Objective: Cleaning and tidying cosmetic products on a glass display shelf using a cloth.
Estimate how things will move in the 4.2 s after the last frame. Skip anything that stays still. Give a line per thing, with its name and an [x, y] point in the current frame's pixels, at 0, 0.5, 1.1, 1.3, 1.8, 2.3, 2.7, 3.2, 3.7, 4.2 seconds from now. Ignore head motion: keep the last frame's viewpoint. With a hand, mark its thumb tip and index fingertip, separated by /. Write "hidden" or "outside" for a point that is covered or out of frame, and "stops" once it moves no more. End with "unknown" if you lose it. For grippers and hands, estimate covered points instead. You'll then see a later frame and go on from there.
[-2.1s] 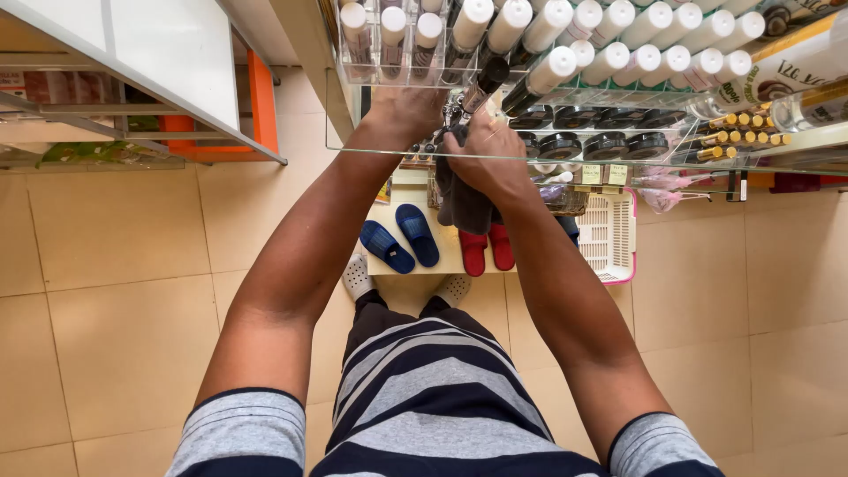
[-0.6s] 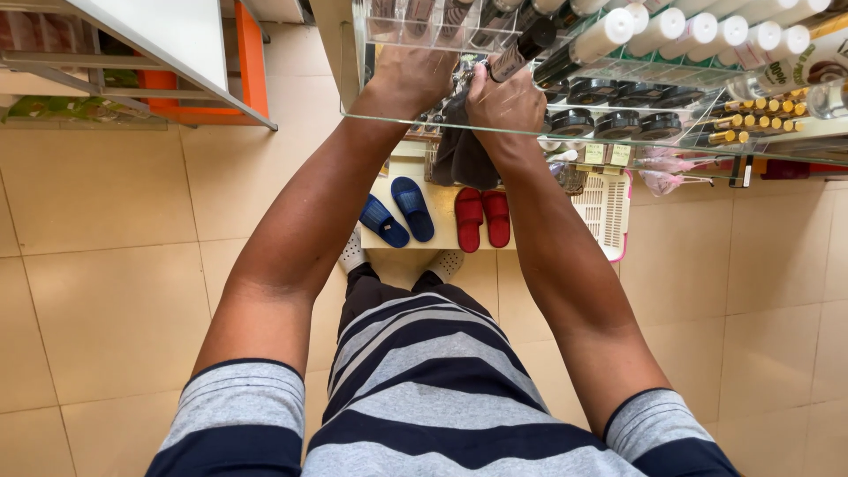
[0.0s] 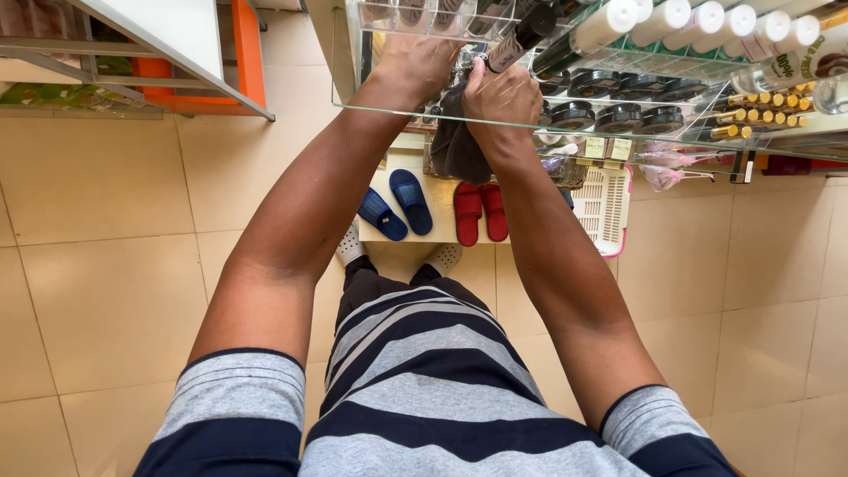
dark grey cloth: [457, 143] [461, 145] [480, 180] [470, 206] [461, 189] [460, 188] [460, 193] [466, 260] [468, 292] [468, 280]
small black tube with pale pink band: hidden hidden hidden hidden hidden hidden hidden [473, 189] [467, 230] [448, 213]
left hand: [453, 48]/[474, 9] [452, 71]/[449, 63] [436, 69]/[447, 68] [442, 75]/[440, 71] [449, 96]/[449, 75] [449, 84]/[443, 72] [449, 91]/[442, 82] [448, 198]/[439, 182] [453, 246]/[459, 224] [434, 225]/[429, 208]
right hand: [479, 61]/[489, 76] [472, 62]/[484, 63] [515, 105]/[511, 99] [481, 136]/[478, 124] [451, 120]/[456, 109] [448, 118]/[454, 112] [451, 124]/[457, 115] [484, 198]/[472, 186] [478, 237]/[469, 224] [490, 218]/[483, 202]

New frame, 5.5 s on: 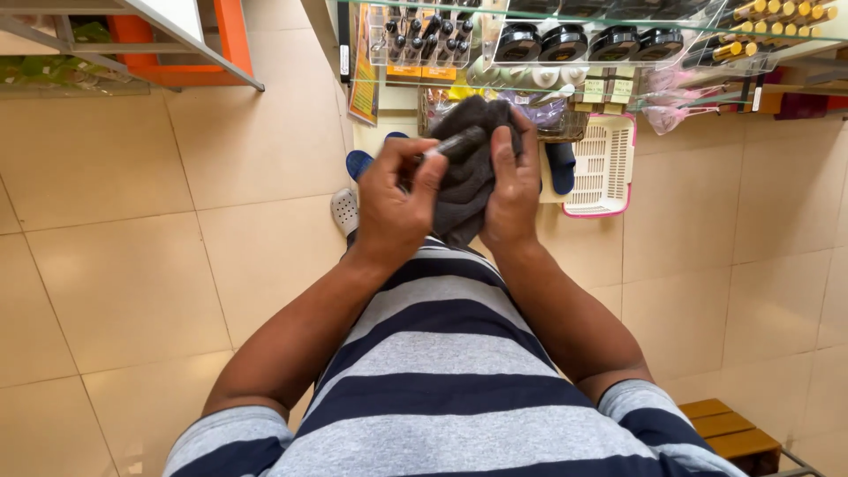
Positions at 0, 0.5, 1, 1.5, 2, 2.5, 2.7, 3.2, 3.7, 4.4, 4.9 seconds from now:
dark grey cloth: [468, 166] [503, 176] [446, 169] [426, 114] [423, 89] [426, 87] [425, 87] [432, 87] [441, 97] [437, 106] [455, 131]
small black tube with pale pink band: [450, 144] [404, 110] [401, 1] hidden hidden hidden hidden hidden hidden hidden hidden
left hand: [444, 160]/[434, 149] [390, 121]/[389, 116] [385, 6]/outside outside [431, 7]/outside [428, 15]/[430, 8] [433, 13]/[434, 4] [439, 3]/outside [413, 4]/outside [433, 32]/[440, 18] [417, 32]/[412, 12]
right hand: [510, 135]/[499, 112] [532, 137]/[476, 130] [441, 161]/[430, 125] [440, 105]/[431, 59] [435, 80]/outside [434, 77]/outside [433, 80]/outside [440, 84]/[454, 7] [448, 94]/[459, 37] [446, 104]/[449, 57] [462, 132]/[467, 94]

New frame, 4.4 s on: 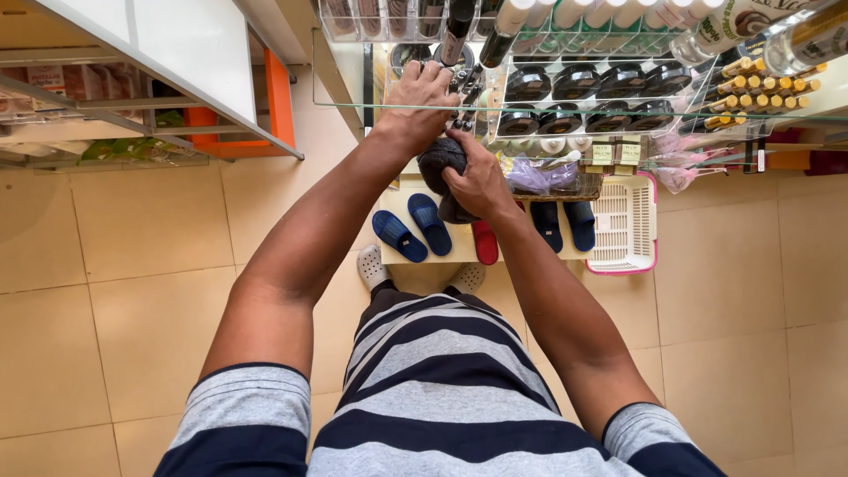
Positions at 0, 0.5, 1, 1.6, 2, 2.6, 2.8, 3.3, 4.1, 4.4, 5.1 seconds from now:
dark grey cloth: [441, 170] [453, 189] [446, 192] [449, 179] [462, 180] [436, 198] [436, 197] [432, 194] [429, 194] [431, 197] [436, 204]
small black tube with green label: hidden [427, 111] [435, 150] [445, 198] [415, 153] hidden hidden hidden hidden hidden hidden
left hand: [439, 113]/[444, 103] [417, 116]/[413, 103] [433, 198]/[437, 180] [434, 207]/[427, 195] [411, 173]/[402, 157] [437, 115]/[441, 100] [438, 117]/[442, 103] [440, 113]/[444, 101] [434, 124]/[435, 106] [430, 104]/[433, 106] [431, 135]/[430, 130]
right hand: [448, 168]/[449, 132] [460, 190]/[461, 159] [449, 193]/[463, 169] [483, 166]/[454, 149] [483, 161]/[487, 142] [438, 174]/[442, 116] [437, 176]/[445, 116] [437, 180]/[447, 120] [434, 182]/[443, 130] [435, 185]/[440, 140] [438, 180]/[439, 152]

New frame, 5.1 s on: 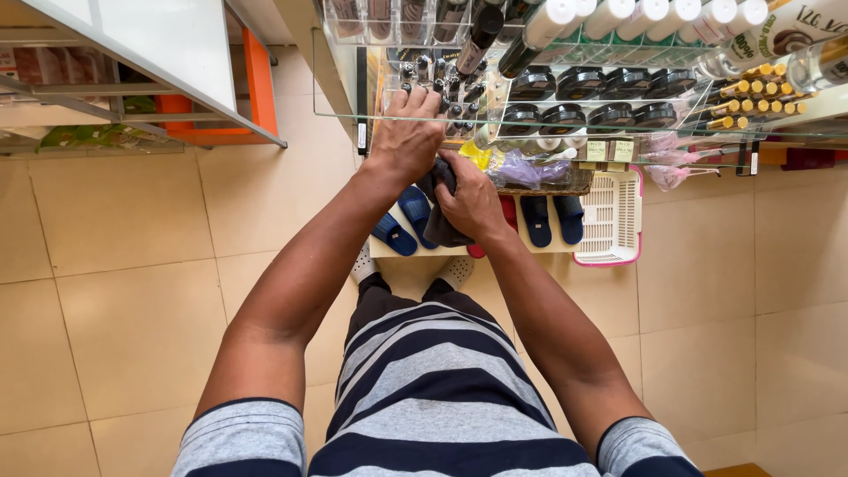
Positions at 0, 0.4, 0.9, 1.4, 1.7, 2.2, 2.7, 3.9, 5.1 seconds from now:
dark grey cloth: [439, 205] [446, 222] [455, 177] [459, 175] [458, 178] [450, 193] [454, 185] [455, 193] [478, 191]
small black tube with blue label: hidden [431, 134] [446, 164] [462, 196] [428, 154] hidden hidden hidden hidden
left hand: [434, 132]/[433, 127] [425, 143]/[420, 129] [443, 192]/[442, 185] [459, 218]/[448, 203] [431, 174]/[422, 161] [431, 115]/[443, 96] [431, 119]/[442, 104] [448, 119]/[462, 102] [434, 135]/[430, 121]
right hand: [441, 181]/[442, 151] [457, 214]/[452, 185] [463, 170]/[471, 151] [498, 162]/[467, 149] [489, 154]/[478, 142] [451, 170]/[455, 144] [455, 161]/[459, 142] [450, 161]/[454, 146] [490, 178]/[495, 157]

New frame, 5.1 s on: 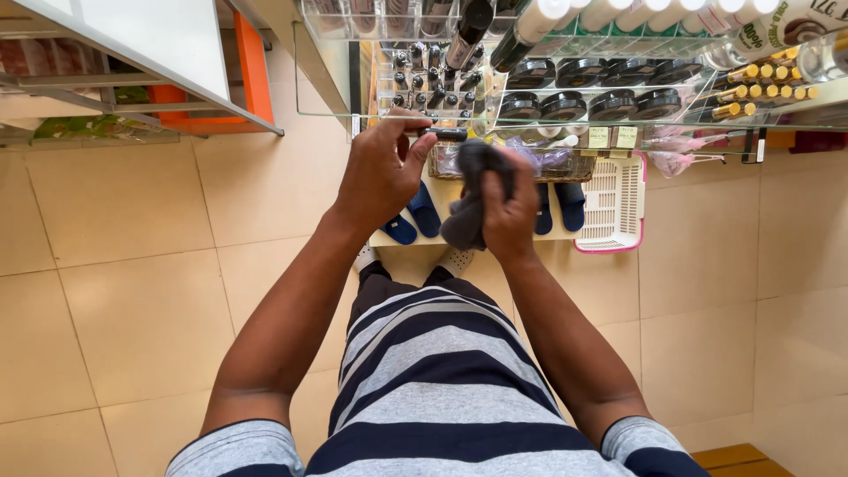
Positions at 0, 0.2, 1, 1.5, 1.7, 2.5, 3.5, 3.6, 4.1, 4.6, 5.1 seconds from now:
dark grey cloth: [476, 189] [501, 181] [506, 227] [478, 238] [490, 221] [455, 166] [453, 161] [453, 160] [455, 158] [457, 163] [466, 164]
small black tube with pale band: [441, 134] [461, 170] [481, 234] [467, 232] [463, 231] hidden hidden hidden hidden hidden hidden
left hand: [431, 135]/[426, 121] [451, 169]/[447, 166] [484, 244]/[486, 227] [470, 246]/[475, 241] [466, 233]/[470, 226] [441, 105]/[447, 93] [434, 94]/[441, 84] [438, 94]/[443, 85] [447, 92]/[443, 86] [452, 92]/[449, 85] [443, 100]/[435, 86]
right hand: [488, 176]/[493, 155] [522, 185]/[548, 154] [517, 210]/[523, 195] [481, 236]/[493, 216] [501, 220]/[511, 197] [449, 151]/[464, 96] [451, 150]/[464, 93] [451, 150]/[463, 93] [452, 149]/[468, 93] [449, 149]/[465, 91] [460, 152]/[483, 99]

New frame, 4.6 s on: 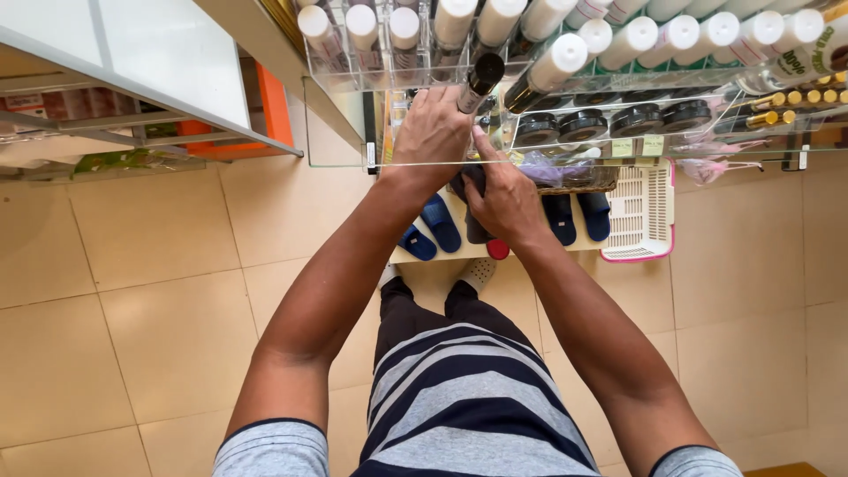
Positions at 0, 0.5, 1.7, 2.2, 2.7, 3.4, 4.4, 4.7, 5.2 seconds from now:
dark grey cloth: [472, 193] [480, 195] [515, 258] [502, 241] [462, 199] [460, 193] [465, 196] stops
small black tube with teal label: hidden [464, 126] [488, 272] [474, 252] hidden hidden hidden hidden hidden
left hand: [464, 126]/[461, 119] [455, 139]/[446, 126] [489, 281]/[486, 262] [471, 258]/[471, 250] [453, 135]/[450, 118] [464, 128]/[464, 117] [452, 114]/[448, 115] [470, 114]/[459, 115] [467, 124]/[469, 111]
right hand: [463, 180]/[476, 126] [474, 183]/[495, 132] [533, 246]/[538, 223] [517, 238]/[520, 217] [463, 195]/[470, 138] [462, 192]/[466, 141] [464, 191]/[471, 136] [463, 189]/[471, 136] [464, 185]/[479, 133]

